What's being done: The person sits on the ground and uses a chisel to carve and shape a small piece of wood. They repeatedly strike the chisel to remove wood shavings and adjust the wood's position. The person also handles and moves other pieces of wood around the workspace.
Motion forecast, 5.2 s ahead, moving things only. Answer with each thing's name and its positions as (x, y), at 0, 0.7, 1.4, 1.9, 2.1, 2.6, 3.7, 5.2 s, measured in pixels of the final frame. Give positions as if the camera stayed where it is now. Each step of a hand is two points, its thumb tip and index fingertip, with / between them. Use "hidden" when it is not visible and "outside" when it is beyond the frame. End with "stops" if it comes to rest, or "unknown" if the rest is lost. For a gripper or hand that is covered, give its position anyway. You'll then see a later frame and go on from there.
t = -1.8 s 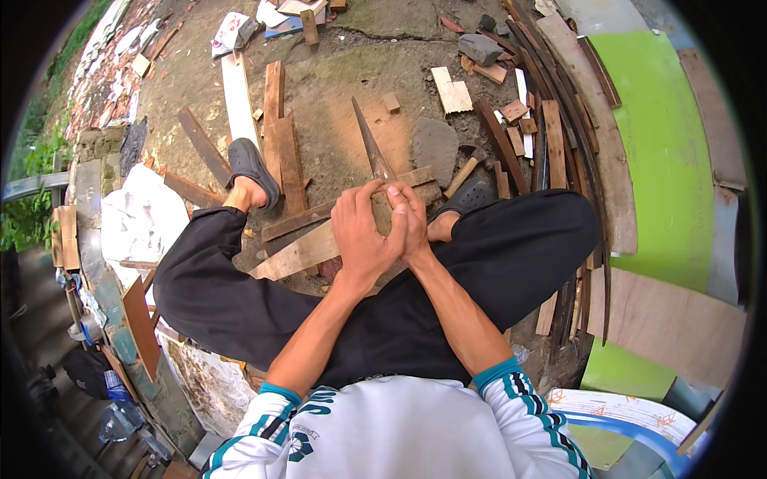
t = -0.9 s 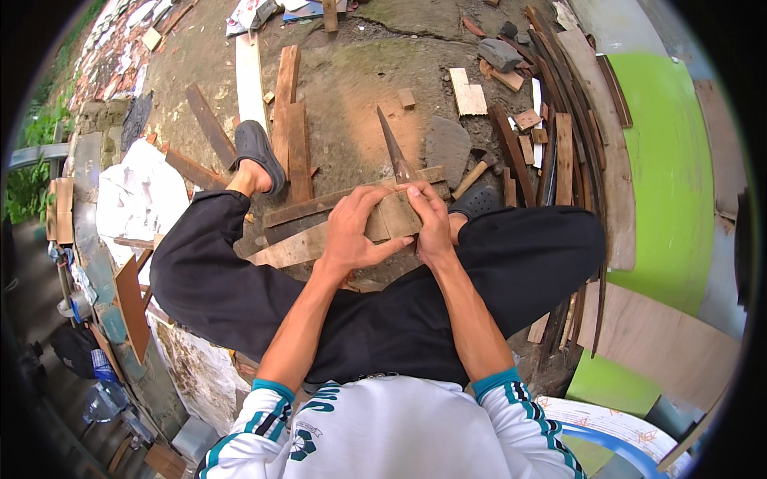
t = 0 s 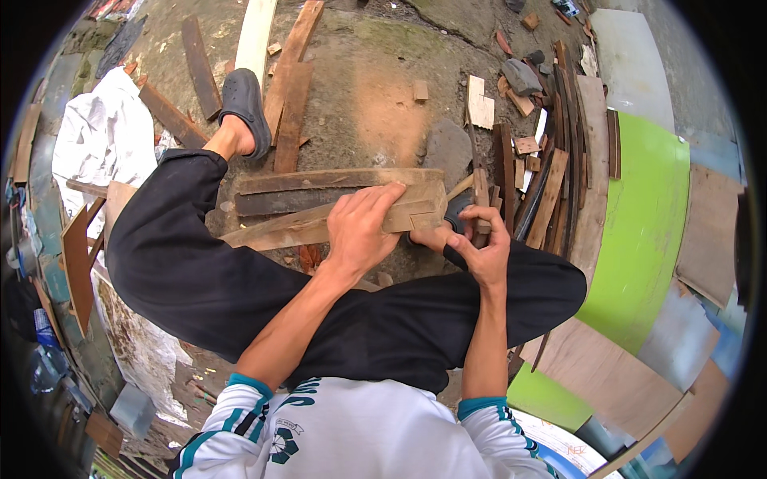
hand saw with wooden handle: (479, 186) (457, 176) (491, 199) (509, 222) (505, 223) (497, 233) (464, 224) (437, 211)
long pale notched wooden beam: (306, 228) (305, 223) (312, 187) (323, 175) (313, 180) (306, 182) (321, 177) (324, 178)
left hand: (394, 222)/(402, 188) (408, 220)/(404, 183) (395, 181)/(400, 136) (395, 182)/(390, 156) (391, 181)/(378, 152) (358, 177)/(363, 158) (375, 190)/(374, 159) (389, 185)/(378, 158)
right hand: (445, 238)/(467, 215) (431, 201)/(454, 199) (478, 212)/(480, 223) (496, 245)/(494, 244) (492, 243)/(492, 239) (487, 241)/(494, 220) (459, 269)/(476, 235) (432, 245)/(450, 207)

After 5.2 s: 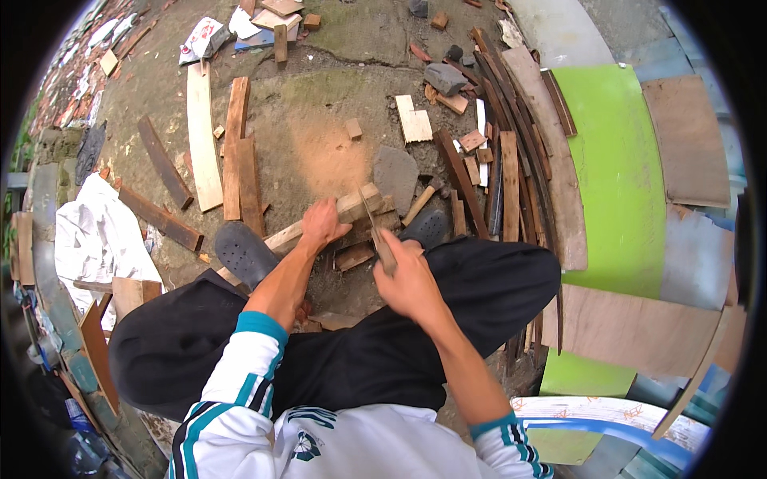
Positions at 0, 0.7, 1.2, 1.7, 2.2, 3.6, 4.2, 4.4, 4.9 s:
hand saw with wooden handle: (378, 235) (387, 250) (395, 265) (386, 249) (382, 214) (459, 219) (446, 224) (441, 224) (436, 228)
long pale notched wooden beam: (291, 235) (287, 238) (284, 244) (285, 240) (295, 233) (316, 231) (311, 237) (302, 239) (293, 238)
left hand: (350, 224)/(333, 203) (344, 227)/(330, 204) (345, 235)/(333, 211) (348, 232)/(334, 208) (349, 233)/(338, 209) (372, 216)/(357, 204) (366, 217)/(360, 202) (351, 209)/(350, 183) (370, 226)/(358, 196)
right hand: (381, 267)/(390, 227) (389, 277)/(392, 239) (394, 286)/(396, 247) (391, 281)/(394, 244) (377, 247)/(383, 218) (451, 236)/(465, 207) (439, 245)/(450, 215) (436, 247)/(449, 216) (432, 251)/(444, 219)

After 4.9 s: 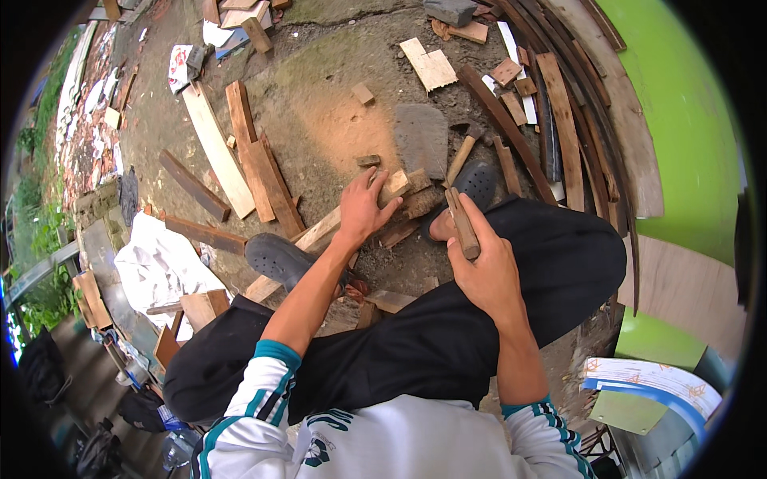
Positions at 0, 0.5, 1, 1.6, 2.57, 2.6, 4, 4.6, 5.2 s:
hand saw with wooden handle: (457, 210) (451, 204) (448, 204) (448, 204) (437, 221) (445, 218) (408, 211) (421, 247) (401, 231)
left hand: (399, 201)/(380, 171) (405, 206)/(393, 190) (393, 202)/(379, 180) (404, 202)/(390, 188) (381, 182)/(372, 182) (384, 179)/(374, 180) (386, 212)/(354, 190) stops
right hand: (454, 241)/(466, 195) (450, 240)/(460, 191) (448, 239)/(455, 194) (448, 237)/(457, 191) (451, 275)/(460, 228) (454, 276)/(464, 230) (408, 251)/(420, 222) (414, 268)/(428, 241) (392, 261)/(410, 224)

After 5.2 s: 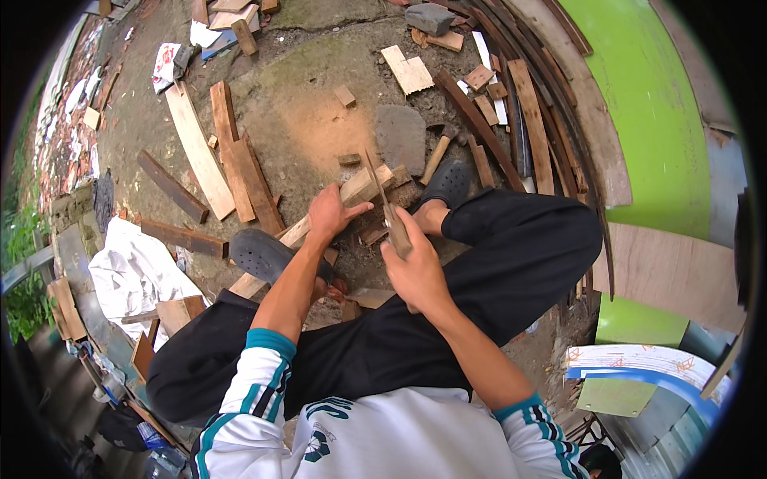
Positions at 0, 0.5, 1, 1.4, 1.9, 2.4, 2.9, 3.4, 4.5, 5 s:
hand saw with wooden handle: (391, 216) (421, 226) (400, 205) (397, 223) (449, 199) (460, 179) (460, 181) (449, 176) (455, 177) (457, 179)
long pale notched wooden beam: (296, 234) (298, 234) (298, 231) (296, 234) (296, 233) (305, 224) (306, 231) (300, 233) (306, 221) (342, 206)
left hand: (372, 207)/(338, 188) (375, 208)/(339, 189) (373, 206)/(337, 185) (368, 205)/(334, 185) (371, 202)/(339, 179) (403, 193)/(371, 179) (397, 185)/(371, 166) (391, 178)/(368, 162) (384, 164)/(376, 169) (384, 167)/(372, 155)
right hand: (383, 245)/(399, 210) (430, 255)/(429, 219) (402, 231)/(404, 197) (398, 255)/(399, 210) (452, 235)/(453, 198) (454, 212)/(461, 176) (453, 213)/(460, 178) (450, 212)/(457, 177) (453, 205)/(462, 173) (455, 207)/(465, 173)

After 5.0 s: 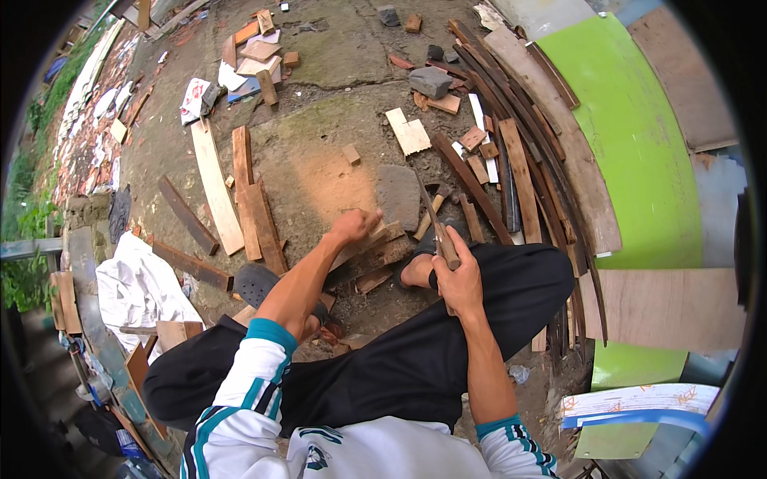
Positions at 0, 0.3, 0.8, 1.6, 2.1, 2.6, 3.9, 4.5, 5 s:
hand saw with wooden handle: (439, 231) (448, 229) (435, 230) (444, 192) (450, 212) (444, 209) stops
long pale notched wooden beam: (342, 255) (317, 266) (310, 269) (305, 270) (325, 257) (321, 262) (298, 275) (306, 273) (301, 278)
left hand: (382, 221)/(373, 211) (390, 260)/(388, 229) (373, 263)/(376, 232) (346, 277)/(352, 257) (331, 275)/(321, 245) (331, 275)/(318, 247) (278, 294)/(281, 304) (277, 273)/(289, 283) (281, 281)/(292, 287)
right hand: (439, 257)/(450, 227) (445, 254)/(456, 227) (436, 255)/(447, 230) (435, 210)/(447, 186) (451, 259)/(456, 228) (381, 242)/(382, 206) (353, 235)/(372, 215) (382, 247)/(401, 225) (371, 236)/(377, 205)

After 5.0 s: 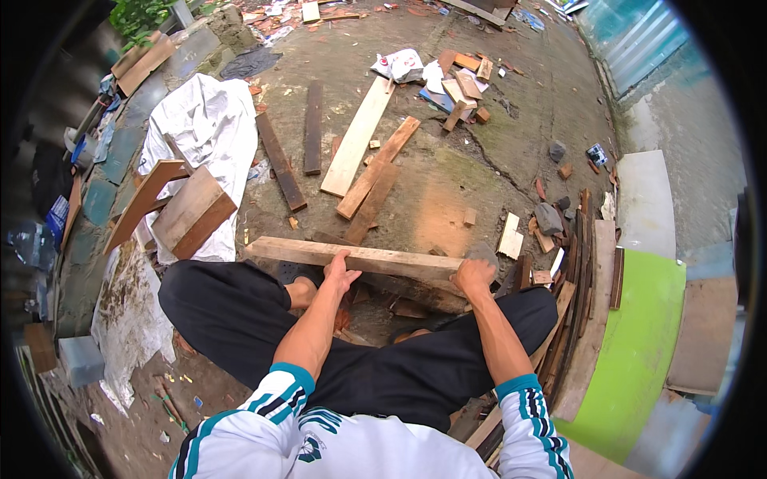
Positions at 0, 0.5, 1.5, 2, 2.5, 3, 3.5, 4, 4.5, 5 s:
long pale notched wooden beam: (366, 260) (378, 234) (443, 226) (465, 199) (444, 191) (489, 185) (455, 236) (453, 238) (454, 233) (456, 224)
brown squared wooden beam: hidden (394, 266) (388, 274) (384, 284) (384, 296) stops
left hand: (348, 247)/(342, 259) (369, 233)/(364, 236) (372, 279)/(370, 254) (365, 288)/(355, 276) (371, 281)/(359, 274) (354, 255)/(345, 249) (386, 258)/(378, 251) (412, 252)/(402, 247) (360, 243)/(344, 223) (361, 263)/(346, 243)
right hand: (447, 280)/(467, 264) (412, 269)/(421, 229) (465, 267)/(482, 241) (479, 246)/(501, 225) (469, 237)/(487, 210) (509, 232)/(528, 202) (446, 257)/(467, 244) (469, 264)/(474, 270) (454, 287)/(478, 280) (459, 294)/(486, 287)

